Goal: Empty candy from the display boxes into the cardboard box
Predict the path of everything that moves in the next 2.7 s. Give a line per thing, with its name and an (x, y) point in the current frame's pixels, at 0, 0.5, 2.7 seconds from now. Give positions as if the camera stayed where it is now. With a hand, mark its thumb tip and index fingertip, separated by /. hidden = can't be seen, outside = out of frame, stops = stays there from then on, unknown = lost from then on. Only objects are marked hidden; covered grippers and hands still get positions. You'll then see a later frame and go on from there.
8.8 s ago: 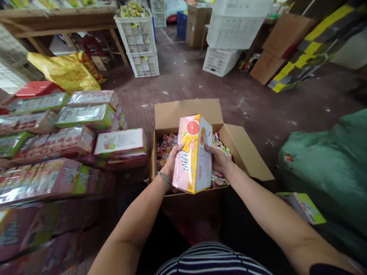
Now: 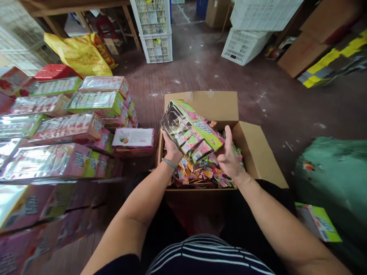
green and pink guava candy box: (192, 131) (217, 135) (161, 88)
left hand: (165, 129)/(180, 123) (175, 121)/(186, 120) (134, 115)/(148, 113)
right hand: (213, 153)/(223, 125) (249, 130)/(255, 109) unknown

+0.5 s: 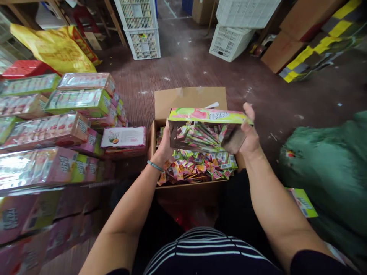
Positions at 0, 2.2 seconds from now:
green and pink guava candy box: (208, 129) (149, 84)
left hand: (166, 117)/(176, 116) (121, 112)/(136, 110)

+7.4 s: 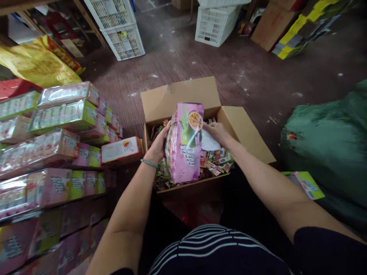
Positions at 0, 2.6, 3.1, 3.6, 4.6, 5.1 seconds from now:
purple passion fruit candy box: (185, 143) (191, 132) (211, 120) outside hidden hidden
left hand: (173, 125)/(180, 127) (143, 115)/(157, 108) (143, 118)/(158, 117) (145, 123)/(150, 127) (165, 134)/(165, 140) (160, 143)/(160, 148)
right hand: (200, 125)/(210, 131) (233, 123)/(232, 99) (255, 125)/(272, 95) outside (204, 135)/(207, 130) unknown

